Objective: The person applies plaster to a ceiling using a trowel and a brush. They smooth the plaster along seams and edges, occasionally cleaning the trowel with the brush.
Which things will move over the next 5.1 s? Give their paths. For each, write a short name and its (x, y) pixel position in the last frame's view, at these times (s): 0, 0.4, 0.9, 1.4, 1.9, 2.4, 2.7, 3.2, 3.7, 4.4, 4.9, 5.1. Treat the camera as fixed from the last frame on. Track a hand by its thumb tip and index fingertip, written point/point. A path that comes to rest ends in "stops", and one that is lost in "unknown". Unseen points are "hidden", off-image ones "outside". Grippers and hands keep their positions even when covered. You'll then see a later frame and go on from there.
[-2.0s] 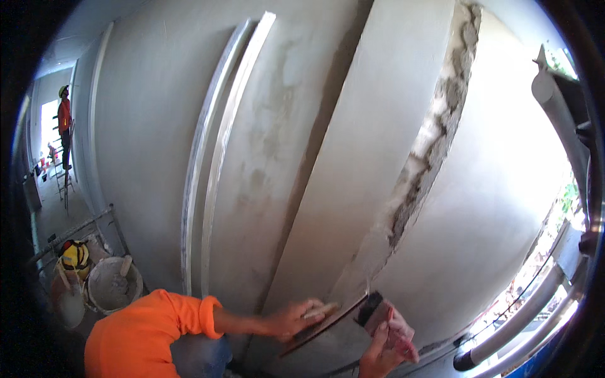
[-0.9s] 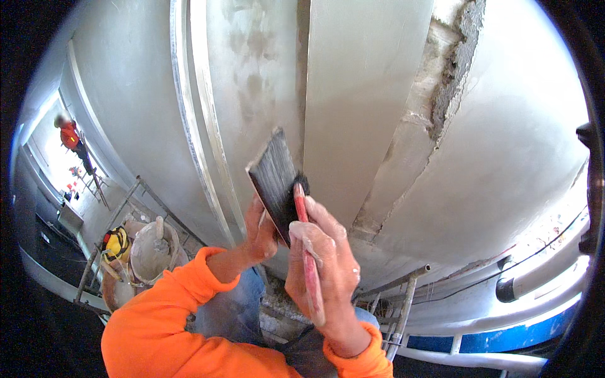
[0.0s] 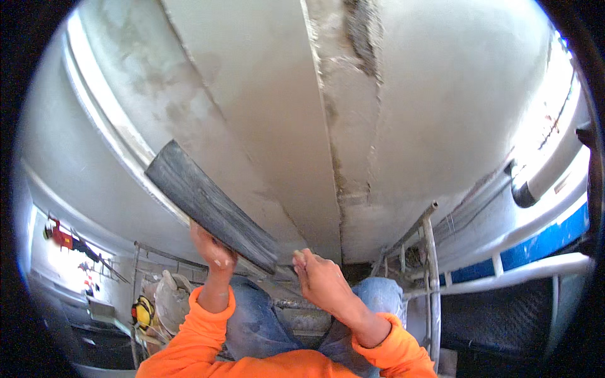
wooden-handled plastering float: (210, 206) (195, 221) (207, 225) (207, 213) (242, 215) (323, 211) (354, 207) (327, 251) (323, 247) (321, 241) (310, 227) (318, 218)
red-handled paintbrush: (297, 262) (260, 273) (249, 273) (245, 259) (244, 279) (273, 307) (194, 267) (177, 290) (163, 307) (167, 304) (169, 299) (171, 295)
left hand: (203, 225)/(211, 208) (200, 255)/(191, 242) (258, 286)/(247, 268) (238, 260)/(235, 255) (249, 281)/(250, 265) (269, 314)/(272, 302) (188, 271)/(191, 261) (153, 286)/(153, 278) (133, 297)/(132, 291) (137, 294)/(137, 288) (144, 293)/(142, 285) (147, 289)/(145, 282)
right hand: (297, 264)/(298, 258) (277, 278)/(271, 263) (259, 280)/(253, 267) (330, 289)/(326, 272) (275, 260)/(273, 249) (317, 250)/(316, 231) (338, 241)/(335, 227) (334, 264)/(334, 254) (329, 252)/(327, 247) (327, 247)/(326, 243) (320, 243)/(320, 232) (322, 237)/(327, 227)

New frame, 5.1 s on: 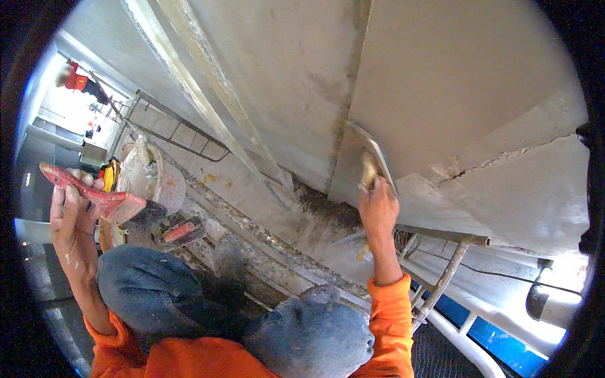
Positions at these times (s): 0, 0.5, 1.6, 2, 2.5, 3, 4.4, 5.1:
wooden-handled plastering float: (372, 163) (309, 201) (375, 154) (388, 140) (480, 89) (334, 157) (410, 108) hidden
red-handled paintbrush: (106, 200) (171, 187) (122, 190) (120, 184) (120, 177) (102, 175) (111, 123) (100, 125)
left hand: (69, 191)/(77, 172) (151, 201)/(138, 208) (107, 212)/(95, 208) (110, 207)/(86, 205) (111, 196)/(81, 195) (91, 219)/(74, 232) (100, 143)/(87, 141) (93, 153)/(71, 157)
right hand: (364, 190)/(376, 180) (335, 208)/(311, 218) (371, 185)/(383, 171) (378, 178)/(395, 161) (427, 160)/(451, 144) (386, 174)/(363, 211) (399, 160)/(421, 134) (538, 191)/(520, 143)

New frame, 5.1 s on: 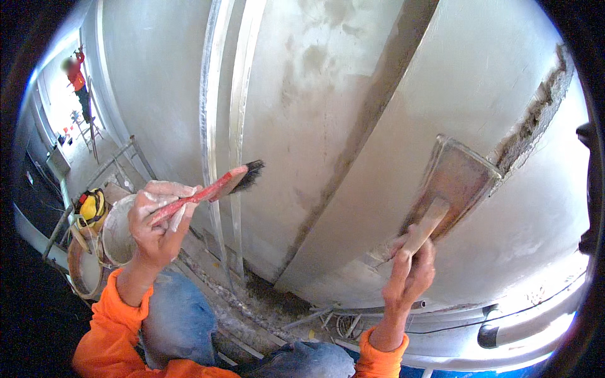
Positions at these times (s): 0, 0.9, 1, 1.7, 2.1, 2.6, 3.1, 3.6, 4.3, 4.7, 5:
wooden-handled plastering float: (446, 197) (375, 177) (376, 177) (410, 128) (499, 138) (282, 209) (430, 113) (473, 49) (306, 184) (457, 68) (473, 53)
red-handled paintbrush: (210, 192) (214, 168) (213, 168) (214, 172) (212, 171) (170, 76) (182, 175) (182, 182) (174, 70) (179, 135) (175, 152)
left hand: (190, 204)/(177, 198) (186, 183)/(178, 175) (187, 185)/(179, 177) (193, 189)/(177, 182) (185, 198)/(167, 189) (131, 127)/(126, 116) (156, 197)/(149, 188) (158, 203)/(156, 196) (129, 124)/(119, 111) (148, 164)/(147, 155) (148, 177)/(145, 168)
right hand: (406, 245)/(406, 230) (365, 229)/(379, 207) (368, 223)/(384, 201) (407, 179)/(425, 162) (472, 195)/(467, 181) (334, 249)/(317, 251) (423, 167)/(443, 148) (482, 110)/(497, 102) (370, 193)/(332, 218) (460, 124)/(477, 104) (479, 106)/(495, 90)

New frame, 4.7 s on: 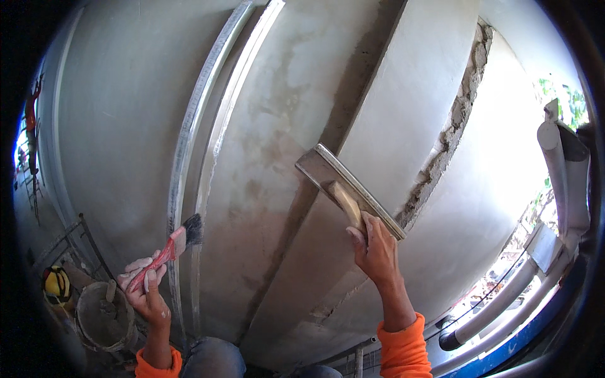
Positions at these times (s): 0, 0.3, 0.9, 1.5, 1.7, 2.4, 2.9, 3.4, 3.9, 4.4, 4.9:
wooden-handled plastering float: (349, 192) (361, 179) (440, 144) (316, 213) (385, 127) (403, 67) (354, 151) (385, 125) (413, 90) (429, 7) (483, 94)
red-handled paintbrush: (168, 250) (161, 260) (169, 263) (162, 220) (176, 245) (165, 257) (194, 248) (165, 219) (177, 230) (178, 221) (173, 241)
left hand: (149, 272)/(144, 264) (144, 280)/(138, 272) (148, 284)/(142, 276) (142, 255)/(134, 248) (157, 269)/(147, 261) (150, 276)/(145, 267) (168, 286)/(157, 272) (144, 248)/(137, 240) (158, 258)/(151, 249) (159, 247)/(155, 241) (153, 258)/(152, 252)
right hand: (350, 229)/(362, 212) (363, 215)/(375, 200) (435, 170)/(434, 171) (338, 254)/(338, 252) (394, 171)/(407, 157) (422, 96)/(428, 92) (387, 179)/(364, 193) (398, 174)/(405, 161) (429, 125)/(434, 103) (453, 27)/(457, 23) (487, 130)/(487, 134)

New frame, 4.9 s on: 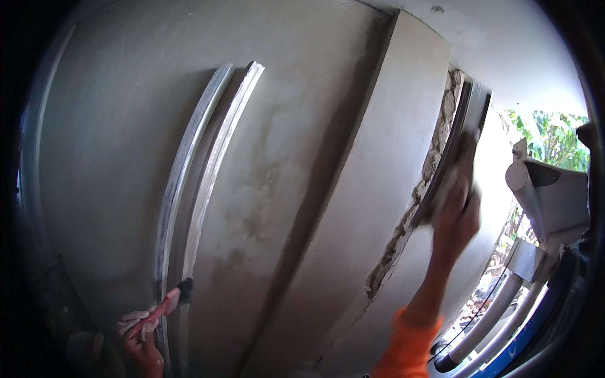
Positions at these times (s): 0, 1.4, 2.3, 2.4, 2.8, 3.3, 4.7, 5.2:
wooden-handled plastering float: (456, 153) (361, 369) (372, 371) (378, 368) (372, 354) (327, 356) (90, 355) (100, 356)
red-handled paintbrush: (163, 307) (209, 366) (151, 353) (176, 357) outside (257, 365) hidden hidden
left hand: (145, 324)/(142, 317) (195, 357)/(190, 353) (131, 337)/(128, 334) (162, 344)/(154, 338) (285, 372)/(285, 368) (258, 363)/(259, 359) unknown
right hand: (460, 189)/(460, 190) (354, 371)/(355, 369) (358, 372)/(357, 371) (353, 373)/(352, 371) outside/(338, 369) (320, 377)/(320, 370) (113, 366)/(106, 352) unknown

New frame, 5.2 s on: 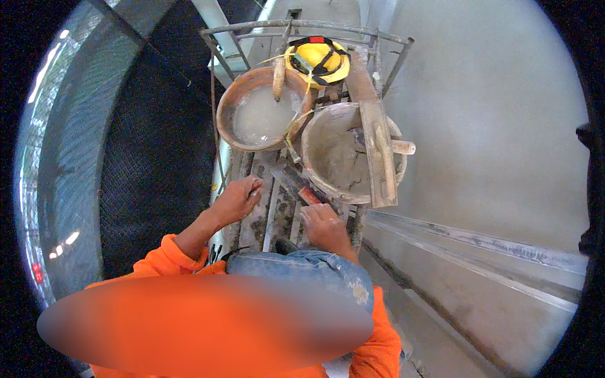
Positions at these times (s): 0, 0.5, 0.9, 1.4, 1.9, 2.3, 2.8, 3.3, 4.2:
red-handled paintbrush: (255, 192) (215, 127) (264, 112) (246, 105) (441, 213) (462, 176) (482, 178) (465, 264) (450, 278)
steel finishing trowel with red handle: (301, 189) (314, 223) (442, 257) (434, 250) (416, 229) (428, 241) (466, 243) (504, 270) outside
left hand: (260, 193)/(261, 186) (213, 117)/(219, 109) (262, 106)/(259, 96) (243, 94)/(244, 87) (409, 235)/(425, 234) (450, 182)/(457, 173) (483, 156)/(481, 135) (492, 239)/(487, 229) (462, 269)/(462, 259)
right hand: (311, 219)/(309, 202) (342, 247)/(346, 229) (439, 280)/(432, 263) (437, 271)/(425, 255) (425, 251)/(408, 241) (433, 264)/(415, 252) (452, 270)/(454, 255) (479, 285)/(488, 270) outside

